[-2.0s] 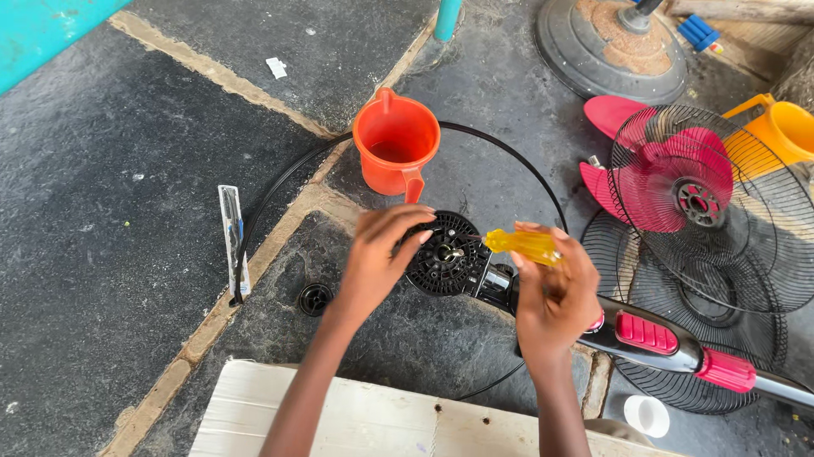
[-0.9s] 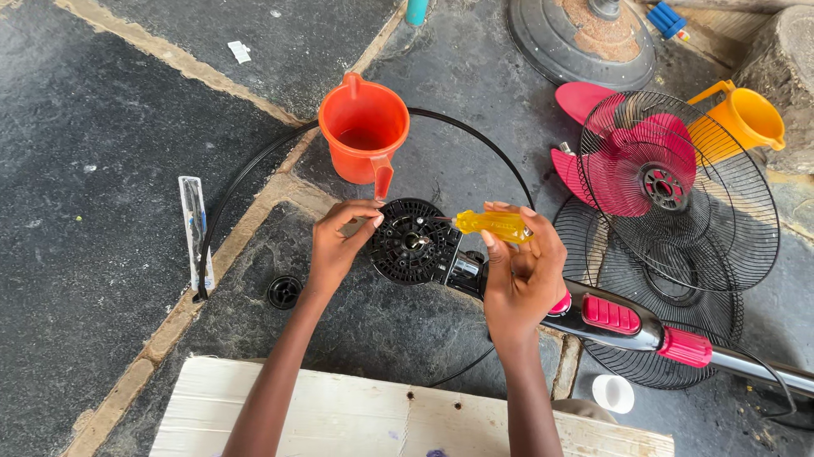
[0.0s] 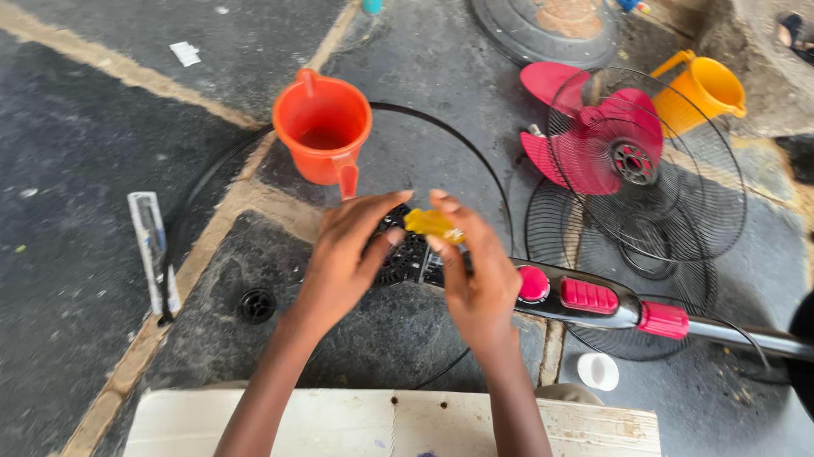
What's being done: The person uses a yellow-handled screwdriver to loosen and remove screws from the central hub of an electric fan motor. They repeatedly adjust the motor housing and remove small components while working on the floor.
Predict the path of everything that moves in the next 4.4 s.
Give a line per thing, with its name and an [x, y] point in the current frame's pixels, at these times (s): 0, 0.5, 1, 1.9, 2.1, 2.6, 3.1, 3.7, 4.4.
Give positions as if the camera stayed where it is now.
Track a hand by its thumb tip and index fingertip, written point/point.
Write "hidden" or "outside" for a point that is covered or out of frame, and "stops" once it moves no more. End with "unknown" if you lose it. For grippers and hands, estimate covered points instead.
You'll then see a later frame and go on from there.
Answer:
yellow-handled screwdriver: [425, 222] [420, 241] [436, 232] [435, 221] [425, 218] [419, 212] [430, 160] [404, 156] [414, 163]
left hand: [395, 234]/[401, 198] [405, 236]/[426, 210] [419, 244]/[436, 208] [416, 234]/[414, 210] [415, 238]/[426, 202] [399, 218]/[409, 193] [401, 194]/[408, 172] [391, 190]/[398, 182] [387, 195]/[394, 186]
right hand: [439, 235]/[451, 206] [435, 254]/[430, 213] [433, 252]/[464, 216] [431, 232]/[468, 188] [425, 228]/[453, 190] [425, 228]/[429, 187] [430, 141]/[452, 114] [399, 129]/[424, 156] [422, 175]/[427, 153]

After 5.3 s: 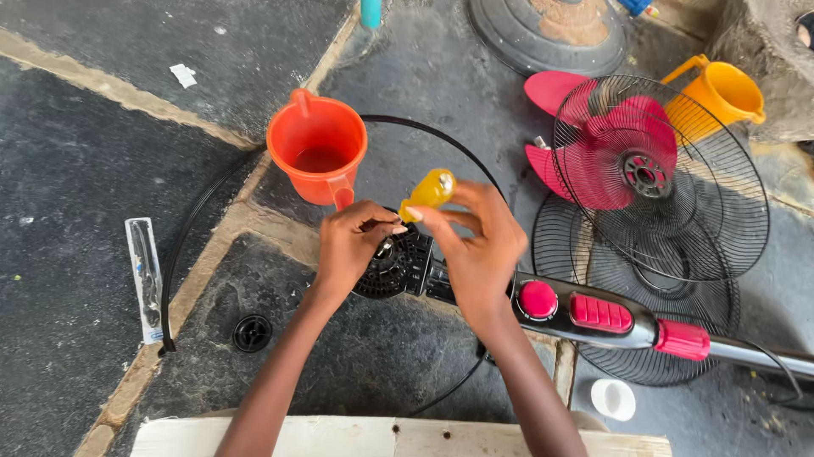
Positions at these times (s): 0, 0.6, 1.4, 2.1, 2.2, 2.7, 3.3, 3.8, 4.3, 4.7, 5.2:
yellow-handled screwdriver: [422, 199] [423, 224] [421, 196] [428, 217] [426, 242] [389, 283] [384, 271] [425, 229] [444, 232] [424, 232] [438, 237]
left hand: [395, 226]/[392, 219] [398, 228]/[387, 220] [399, 226]/[396, 220] [379, 221]/[382, 224] [378, 222]/[384, 219] [392, 251]/[393, 236] [387, 246]/[391, 244] [387, 244]/[399, 228] [390, 243]/[399, 233] stops
right hand: [422, 210]/[446, 188] [397, 234]/[449, 203] [402, 194]/[448, 156] [440, 210]/[454, 166] [432, 243]/[450, 205] [397, 306]/[386, 253] [363, 294]/[385, 248] [425, 254]/[438, 187] [457, 247]/[461, 198] [419, 248]/[441, 201] [442, 237]/[481, 205]

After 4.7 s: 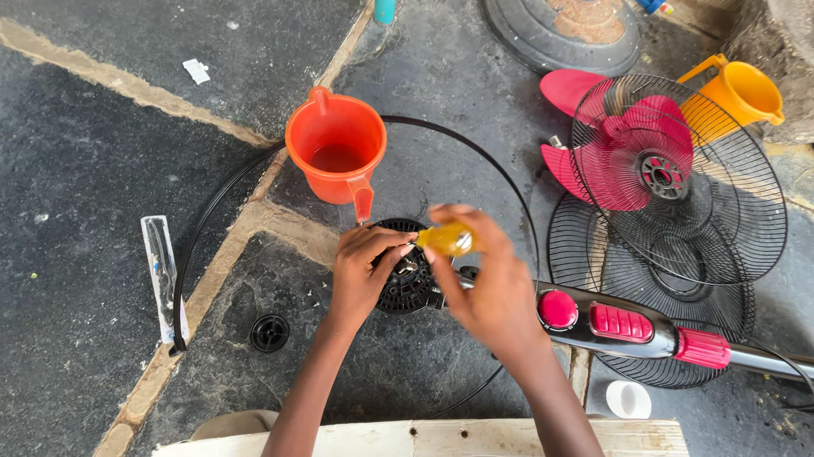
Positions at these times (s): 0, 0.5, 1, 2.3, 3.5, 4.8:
yellow-handled screwdriver: [439, 239] [454, 245] [443, 241] [436, 246] [441, 224] [433, 236]
left hand: [405, 246]/[409, 238] [403, 247]/[408, 241] [407, 247]/[412, 236] [438, 251]/[434, 226] [432, 252]/[441, 219] [419, 258]/[438, 215]
right hand: [433, 255]/[458, 208] [458, 245]/[499, 213] [492, 258]/[473, 211] [433, 257]/[471, 231] [439, 235]/[457, 216] [443, 256]/[465, 184]

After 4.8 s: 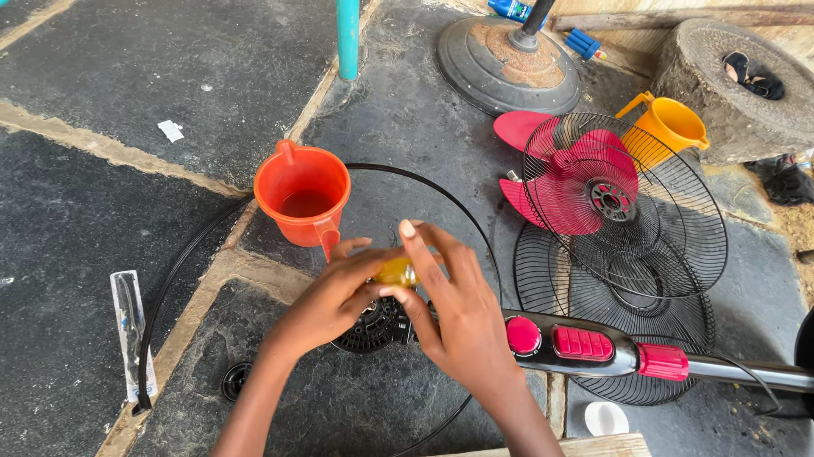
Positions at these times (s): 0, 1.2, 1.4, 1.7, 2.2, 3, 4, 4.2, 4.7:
yellow-handled screwdriver: [393, 272] [410, 263] [410, 263] [409, 273] [400, 271] [417, 279] [470, 267] [478, 261] [468, 270]
left hand: [385, 293]/[400, 250] [413, 290]/[413, 229] [404, 282]/[412, 241] [413, 296]/[410, 252] [406, 294]/[395, 250] [398, 307]/[416, 257] [372, 277]/[367, 260] [375, 280]/[370, 272] [364, 282]/[357, 283]
right hand: [401, 291]/[412, 223] [384, 298]/[434, 224] [405, 293]/[428, 231] [415, 286]/[418, 245] [407, 290]/[400, 241] [415, 289]/[422, 232] [470, 281]/[515, 242] [476, 270]/[514, 234] [464, 275]/[498, 238]

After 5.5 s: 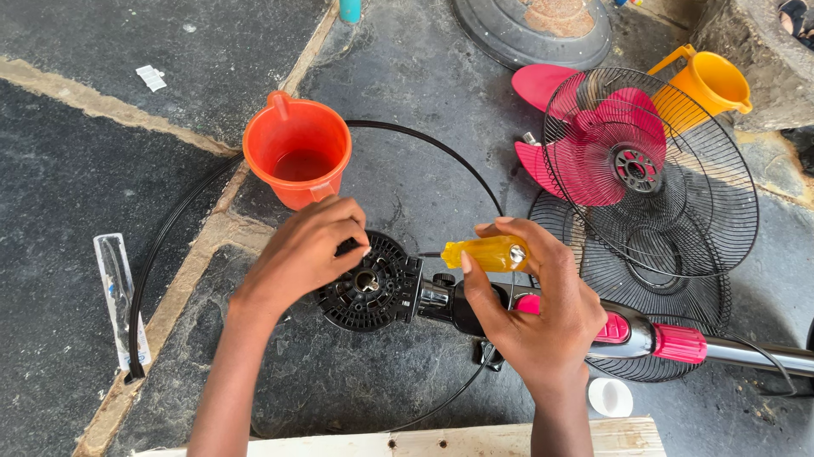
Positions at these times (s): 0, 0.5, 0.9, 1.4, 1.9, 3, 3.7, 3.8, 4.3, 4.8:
yellow-handled screwdriver: [476, 254] [471, 260] [459, 260] [462, 264] [553, 346] [684, 445] [653, 392] [650, 393] [632, 396] [615, 399]
black fan motor on pole with pink controls: [366, 282] [366, 282] [366, 282] [366, 282] [366, 282] [366, 282] [338, 297] [336, 299] [351, 285] [354, 284]
small metal screw: [368, 248] [322, 274] [301, 287] [303, 293] hidden hidden hidden hidden hidden hidden
left hand: [366, 252]/[358, 245] [281, 263]/[279, 256] [292, 284]/[291, 265] [293, 292]/[287, 275] [292, 232]/[291, 227] [406, 321]/[409, 296] [394, 300]/[385, 273] [394, 303]/[389, 276] [399, 295]/[399, 278] [419, 328]/[420, 317]
right hand: [468, 254]/[510, 219] [470, 259]/[510, 221] [455, 259]/[492, 227] [460, 260]/[493, 234] [573, 337]/[653, 319] [735, 452]/[807, 418] [692, 401]/[751, 371] [691, 399]/[750, 370] [647, 399]/[703, 368] [625, 398]/[680, 365]

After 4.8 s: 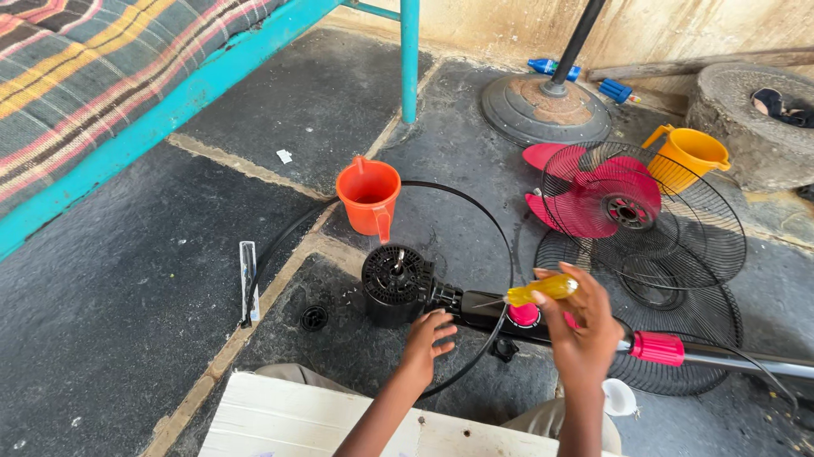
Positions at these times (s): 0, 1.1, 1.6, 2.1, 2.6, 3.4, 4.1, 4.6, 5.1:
yellow-handled screwdriver: [532, 292] [466, 281] [458, 298] [452, 297] [452, 297] [449, 290] [452, 281] stops
left hand: [441, 313]/[445, 310] [381, 282]/[360, 259] [379, 282]/[360, 258] [380, 281]/[360, 258] [380, 281]/[360, 257] [380, 280]/[360, 257] [379, 281]/[360, 257] [379, 280]/[361, 257] [395, 298]/[358, 258]
right hand: [539, 293]/[564, 265] [489, 290]/[509, 274] [475, 315]/[495, 298] [468, 308]/[489, 289] [466, 306]/[485, 286] [466, 298]/[484, 278] [474, 283]/[490, 265] stops

